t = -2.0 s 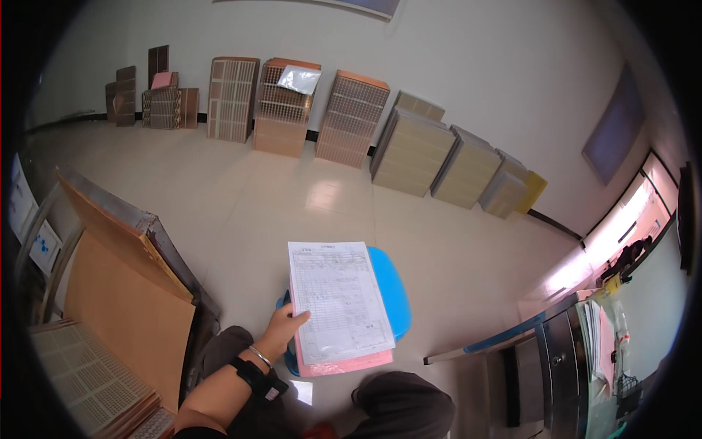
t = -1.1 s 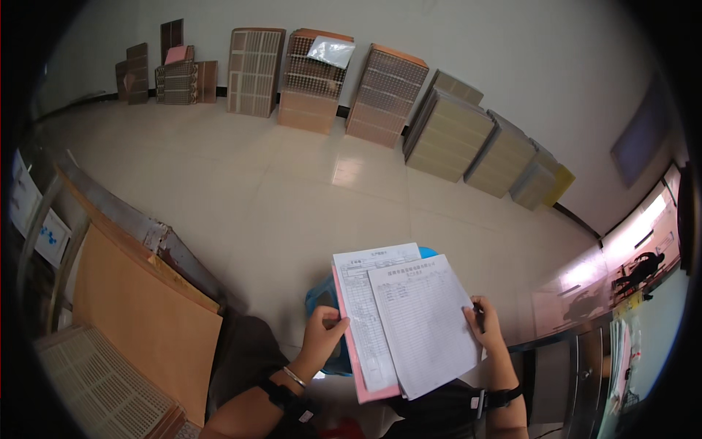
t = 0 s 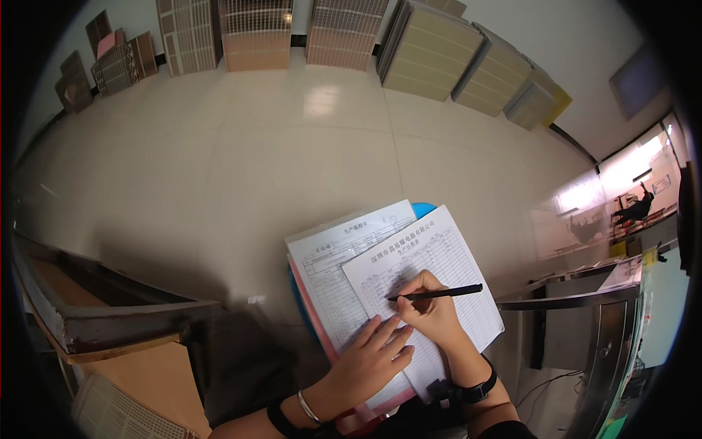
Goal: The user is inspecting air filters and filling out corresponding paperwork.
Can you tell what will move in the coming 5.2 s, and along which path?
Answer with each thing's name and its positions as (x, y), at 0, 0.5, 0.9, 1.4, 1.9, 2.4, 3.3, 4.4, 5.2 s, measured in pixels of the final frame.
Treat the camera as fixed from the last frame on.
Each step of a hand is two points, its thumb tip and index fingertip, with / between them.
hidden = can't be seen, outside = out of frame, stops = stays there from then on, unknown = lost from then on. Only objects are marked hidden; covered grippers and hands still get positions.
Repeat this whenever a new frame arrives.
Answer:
black pen: (437, 293) (434, 301) (436, 302) (436, 300) (438, 299) (436, 300) (474, 286) (443, 297) (444, 293)
left hand: (398, 362)/(409, 350) (391, 354)/(397, 344) (390, 355)/(397, 343) (390, 354)/(396, 344) (391, 356)/(397, 344) (391, 355)/(397, 345) (397, 358)/(405, 342) stops
right hand: (397, 299)/(406, 296) (392, 302)/(403, 302) (392, 302)/(405, 302) (394, 300)/(405, 300) (395, 301)/(407, 300) (399, 301)/(408, 300) (476, 261)/(474, 252) (405, 295)/(416, 294) (407, 292)/(418, 293)

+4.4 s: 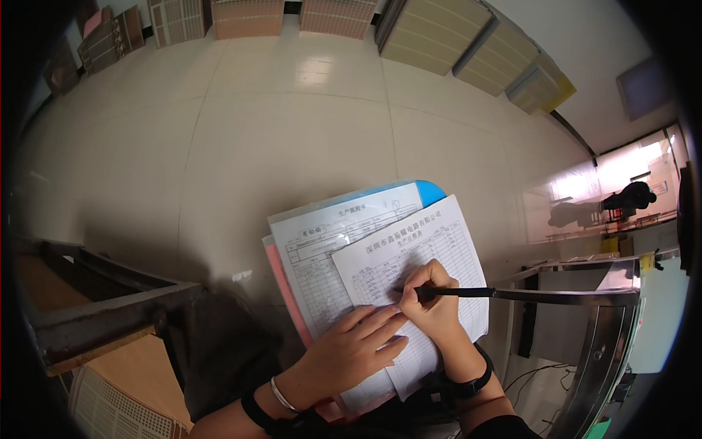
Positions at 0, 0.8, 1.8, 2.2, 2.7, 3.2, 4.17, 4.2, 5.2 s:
white form in clear plastic sleeve: (324, 277) (324, 277) (324, 277) (324, 277) (324, 277) (324, 277) (324, 277) (324, 277) (316, 312)
white daily report pad: (415, 283) (415, 283) (415, 283) (415, 283) (415, 283) (415, 283) (399, 303) (399, 304) (399, 311)
black pen: (444, 292) (445, 288) (450, 286) (449, 287) (450, 288) (460, 283) (476, 282) (476, 283) (468, 284)
left hand: (389, 363)/(402, 342) (391, 363)/(403, 342) (390, 364)/(400, 343) (389, 364)/(401, 343) (388, 364)/(400, 343) (391, 362)/(402, 342) (403, 343)/(415, 331) (403, 343)/(415, 331) (274, 243)/(266, 223)
right hand: (401, 287)/(414, 287) (405, 284)/(417, 286) (408, 282)/(421, 284) (408, 284)/(419, 285) (410, 283)/(421, 286) (427, 277)/(435, 279) (440, 279)/(448, 281) (438, 279)/(447, 282) (465, 254)/(466, 244)

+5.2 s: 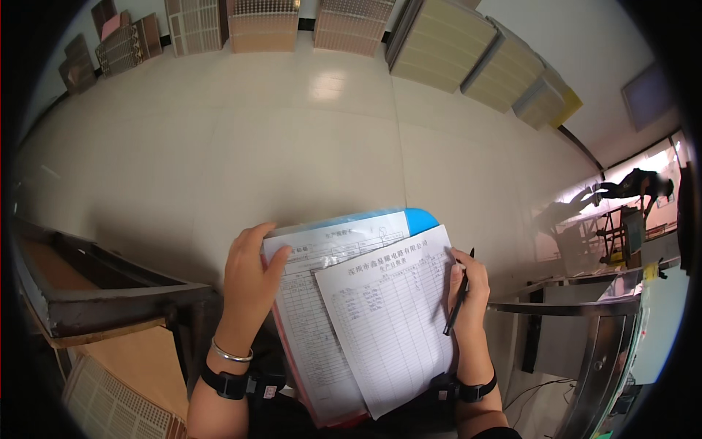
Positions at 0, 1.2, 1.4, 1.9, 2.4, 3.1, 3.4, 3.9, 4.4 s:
white form in clear plastic sleeve: (311, 305) (306, 279) (308, 277) (313, 277) (311, 277) (302, 285) (203, 269) (429, 420) (399, 334)
black pen: (460, 294) (482, 280) (478, 285) (475, 287) (476, 286) (478, 283) (490, 287) (510, 388) (457, 341)
left hand: (281, 247)/(275, 230) (227, 216)/(229, 222) (220, 216)/(226, 220) (223, 215)/(230, 217) (221, 216)/(229, 216) (252, 286)/(255, 270) (136, 327)/(130, 292) (251, 349)/(249, 312) (402, 385)/(409, 361)
right hand: (458, 266)/(459, 256) (450, 277)/(454, 276) (444, 280)/(453, 282) (442, 282)/(451, 285) (443, 281)/(453, 284) (445, 279)/(454, 282) (465, 271)/(462, 274) (502, 385)/(492, 325) (455, 326)/(465, 314)

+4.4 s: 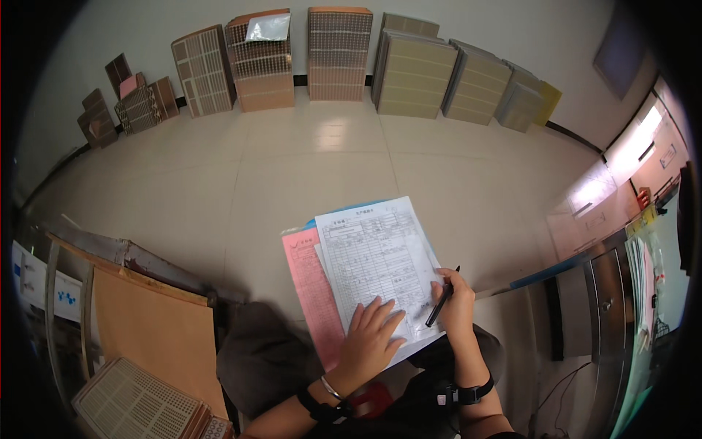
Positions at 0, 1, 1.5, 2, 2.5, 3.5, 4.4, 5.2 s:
black pen: (442, 299) (410, 287) (389, 293) (389, 292) (393, 292) (401, 287) (401, 286) (408, 281)
left hand: (398, 337)/(398, 310) (363, 329)/(364, 305) (308, 333)/(317, 305) unknown
right hand: (437, 285)/(443, 274) (376, 277)/(371, 275) (360, 291)/(369, 292) (361, 292)/(372, 293) (365, 289)/(375, 290) (370, 285)/(381, 288) (372, 284)/(382, 287) (380, 280)/(383, 281)

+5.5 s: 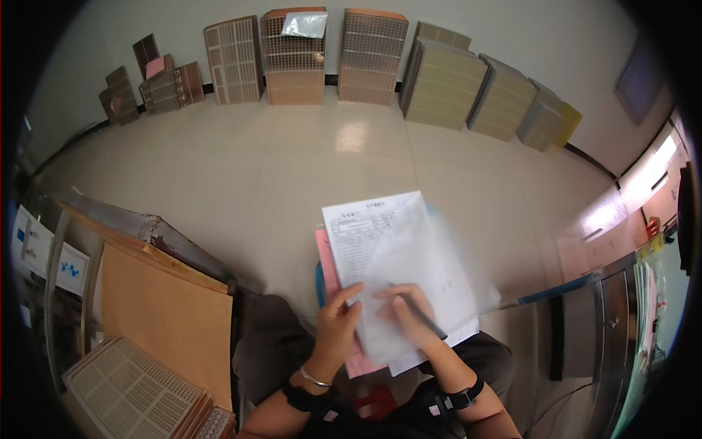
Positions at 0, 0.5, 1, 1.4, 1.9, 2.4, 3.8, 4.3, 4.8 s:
white form in clear plastic sleeve: (389, 274) (169, 347) (189, 334) stops
black pen: (420, 314) (440, 302) (446, 283) (435, 272) (432, 277) (430, 280) stops
left hand: (359, 307)/(355, 286) (168, 389)/(165, 382) (300, 321)/(310, 306) (392, 324)/(403, 312) (387, 332)/(400, 321) (391, 332)/(405, 321) stops
right hand: (397, 296)/(389, 294) (432, 282)/(423, 278) (423, 277)/(414, 269) (407, 275)/(413, 272) (407, 279)/(411, 275) (401, 281)/(408, 280) stops

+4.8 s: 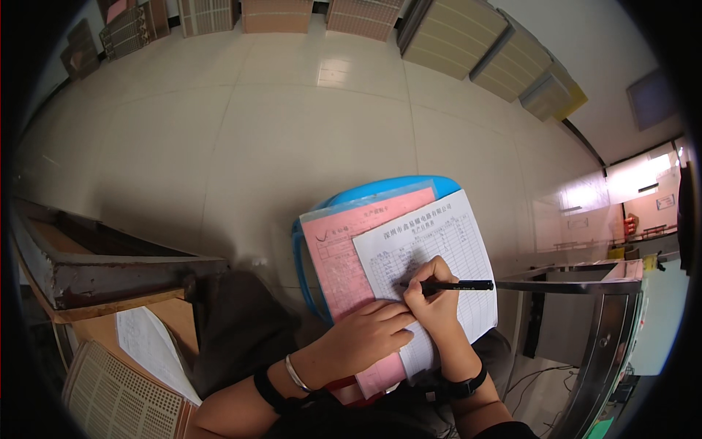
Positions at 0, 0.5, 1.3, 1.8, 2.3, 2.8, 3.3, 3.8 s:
black pen: (445, 285) (430, 265) (467, 298) (458, 294) (458, 292) (461, 291) stops
left hand: (400, 345)/(410, 336) (394, 350)/(418, 325) (399, 349)/(414, 319) (391, 347)/(410, 324) stops
right hand: (410, 279)/(420, 283) (411, 243)/(404, 231) (431, 293)/(440, 290) (421, 288)/(432, 290) (421, 286)/(432, 289) (425, 284)/(435, 289) stops

